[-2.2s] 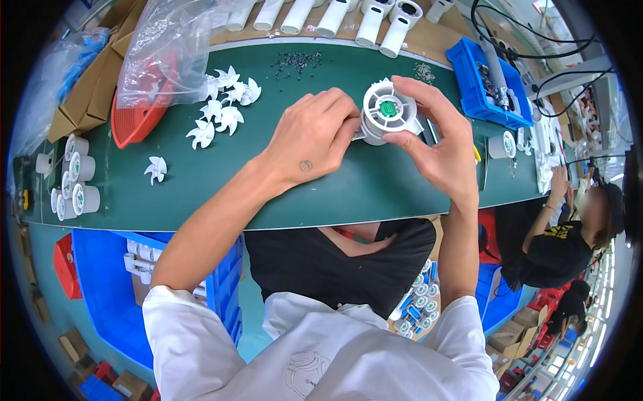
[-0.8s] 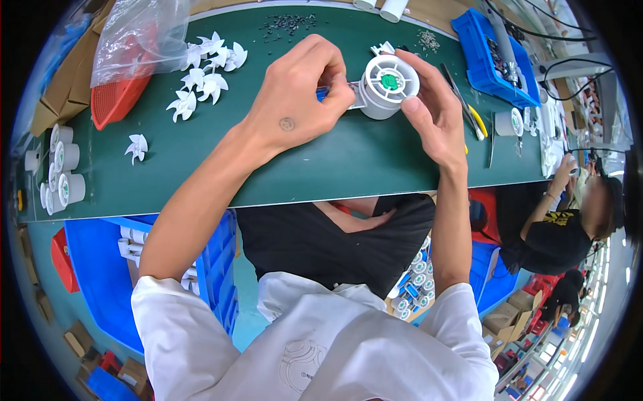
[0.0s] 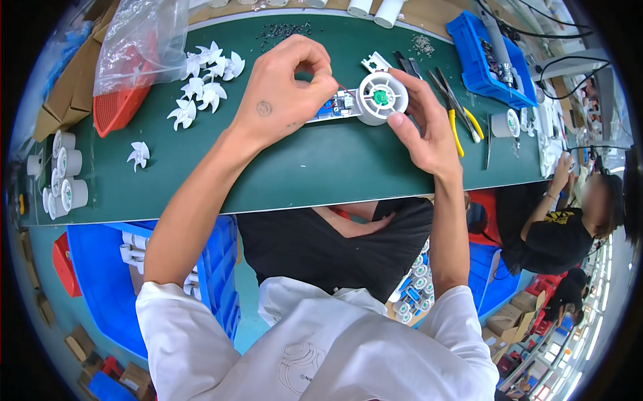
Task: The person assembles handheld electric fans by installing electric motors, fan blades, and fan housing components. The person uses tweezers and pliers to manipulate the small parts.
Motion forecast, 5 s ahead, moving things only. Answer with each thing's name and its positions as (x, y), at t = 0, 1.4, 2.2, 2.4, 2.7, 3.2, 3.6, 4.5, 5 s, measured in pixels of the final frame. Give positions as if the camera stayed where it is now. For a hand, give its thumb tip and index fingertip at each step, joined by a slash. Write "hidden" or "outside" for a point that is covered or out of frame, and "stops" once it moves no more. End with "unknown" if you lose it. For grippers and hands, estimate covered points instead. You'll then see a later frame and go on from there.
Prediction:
white handheld fan body with motor and blue battery: (364, 101) (346, 115) (399, 172) (396, 170) (409, 165) (376, 94) (384, 84) (391, 93) (374, 91)
left hand: (326, 81)/(321, 73) (344, 58)/(369, 85) (366, 174)/(392, 117) (364, 170)/(394, 115) (375, 171)/(400, 102) (366, 127)/(349, 45) (361, 118)/(340, 37) (372, 138)/(356, 57) (370, 113)/(344, 55)
right hand: (388, 119)/(391, 74) (397, 88)/(377, 44) (404, 115)/(381, 120) (405, 116)/(381, 124) (403, 104)/(378, 110) (414, 108)/(407, 100) (403, 137)/(413, 117) (404, 113)/(406, 105) (393, 120)/(395, 112)

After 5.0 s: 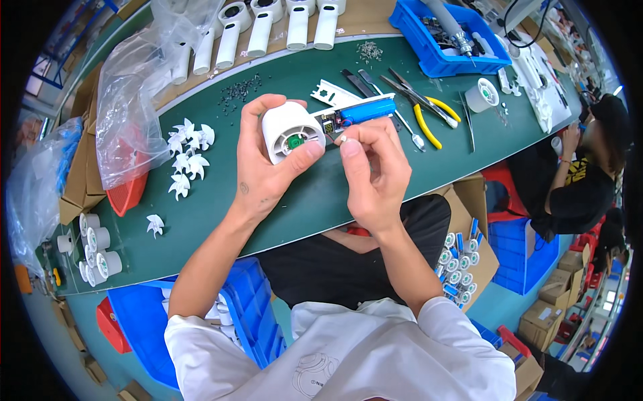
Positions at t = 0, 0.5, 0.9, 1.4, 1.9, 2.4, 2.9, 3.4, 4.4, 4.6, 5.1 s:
white handheld fan body with motor and blue battery: (320, 124) (305, 130) (312, 139) (310, 140) (309, 136) (308, 136) (305, 132) (294, 92) (290, 89) (293, 94) (292, 96)
left hand: (319, 147)/(285, 100) (320, 158)/(273, 112) (323, 166)/(283, 131) (321, 165)/(284, 130) (322, 163)/(284, 123) (321, 162)/(282, 124) (315, 156)/(277, 119) (284, 78)/(249, 31) (288, 96)/(269, 70) (289, 102)/(265, 71) (283, 106)/(268, 71)
right hand: (342, 145)/(342, 137) (342, 142)/(343, 140) (339, 138)/(340, 140) (335, 141)/(336, 137) (337, 138)/(337, 133) (334, 138)/(334, 133) (328, 135)/(330, 129) (318, 83)/(285, 120) (305, 88)/(292, 97) (302, 98)/(295, 98) (304, 99)/(304, 101)

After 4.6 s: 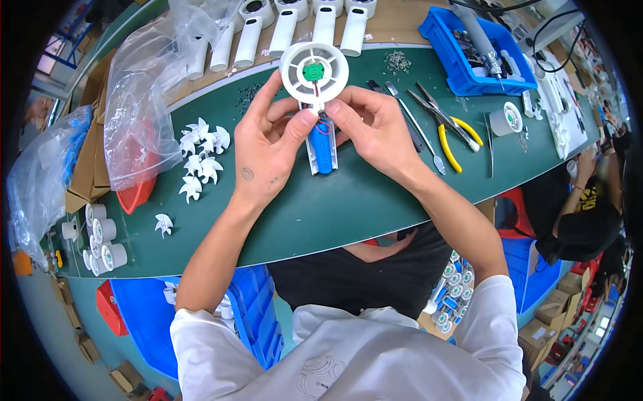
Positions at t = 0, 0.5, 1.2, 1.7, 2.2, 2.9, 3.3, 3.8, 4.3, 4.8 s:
white handheld fan body with motor and blue battery: (316, 103) (315, 105) (317, 105) (296, 104) (259, 365) outside (176, 389) outside (279, 220) (359, 190)
left hand: (313, 114)/(287, 75) (305, 117)/(290, 76) (312, 120)/(289, 81) (274, 98)/(304, 97) outside outside outside unknown
right hand: (326, 109)/(318, 107) (328, 111)/(327, 111) (328, 116)/(323, 109) (321, 111)/(314, 103) (325, 88)/(318, 81) (334, 81)/(328, 73) (334, 85)/(328, 75) (335, 84)/(328, 73) (370, 89)/(362, 72) (461, 242)/(458, 230)

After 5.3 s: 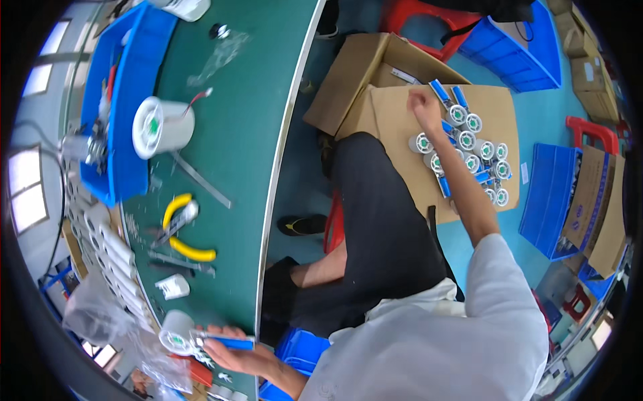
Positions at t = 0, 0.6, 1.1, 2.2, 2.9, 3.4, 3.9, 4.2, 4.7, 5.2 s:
white handheld fan body with motor and blue battery: (196, 337) hidden hidden (203, 333) (220, 359) (238, 361) (230, 353) (229, 344) (219, 341) (219, 337)
white plastic handle cover: hidden hidden hidden (418, 74) (179, 326) (192, 326) stops
white plastic handle cover: hidden hidden hidden (433, 39) (157, 303) (179, 315) stops
left hand: (206, 340)/(198, 324) (209, 361)/(213, 358) (212, 358)/(223, 350) (216, 335)/(207, 323) (233, 362)/(225, 351) (253, 369)/(247, 356) (253, 368)/(233, 340) (243, 361)/(226, 332) (251, 355)/(224, 334) (240, 355)/(224, 334)

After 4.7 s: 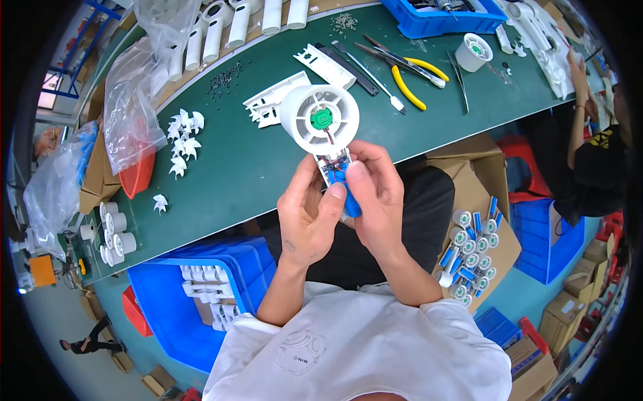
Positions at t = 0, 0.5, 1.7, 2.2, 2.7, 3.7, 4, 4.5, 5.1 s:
white handheld fan body with motor and blue battery: (328, 145) (327, 143) (312, 136) (307, 129) (323, 122) (328, 143) (328, 141) (323, 135) (317, 142)
left hand: (340, 189)/(332, 148) (325, 178)/(328, 148) (306, 169)/(284, 145) (295, 162)/(285, 141) (312, 167)/(288, 140) (321, 183)/(302, 160) (320, 180)/(301, 151) (319, 175)/(299, 149) (314, 185)/(297, 166)
right hand: (353, 170)/(345, 146) (342, 183)/(345, 137) (310, 156)/(300, 140) (302, 155)/(295, 149) (314, 149)/(308, 124) (319, 166)/(313, 127) (319, 166)/(311, 128) (323, 160)/(310, 130) (319, 165)/(304, 142)

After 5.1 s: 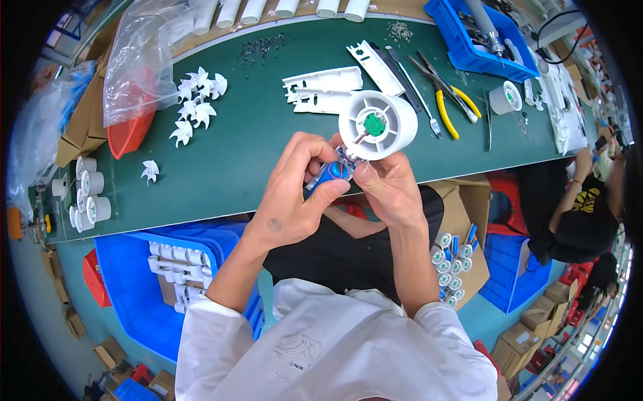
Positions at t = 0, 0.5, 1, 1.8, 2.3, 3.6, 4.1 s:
white handheld fan body with motor and blue battery: (360, 143) (361, 142) (363, 143) (372, 128) (363, 117) (368, 131) (365, 127)
left hand: (344, 186)/(331, 163) (343, 188)/(333, 161) (338, 181)/(333, 160) (349, 169)/(333, 146) (352, 165)/(358, 150) (332, 161)/(332, 145) (333, 164)/(333, 154)
right hand: (360, 169)/(343, 139) (356, 166)/(337, 140) (357, 166)/(345, 131) (377, 136)/(350, 117) (356, 150)/(344, 115) (353, 157)/(345, 121) (353, 156)/(344, 121)

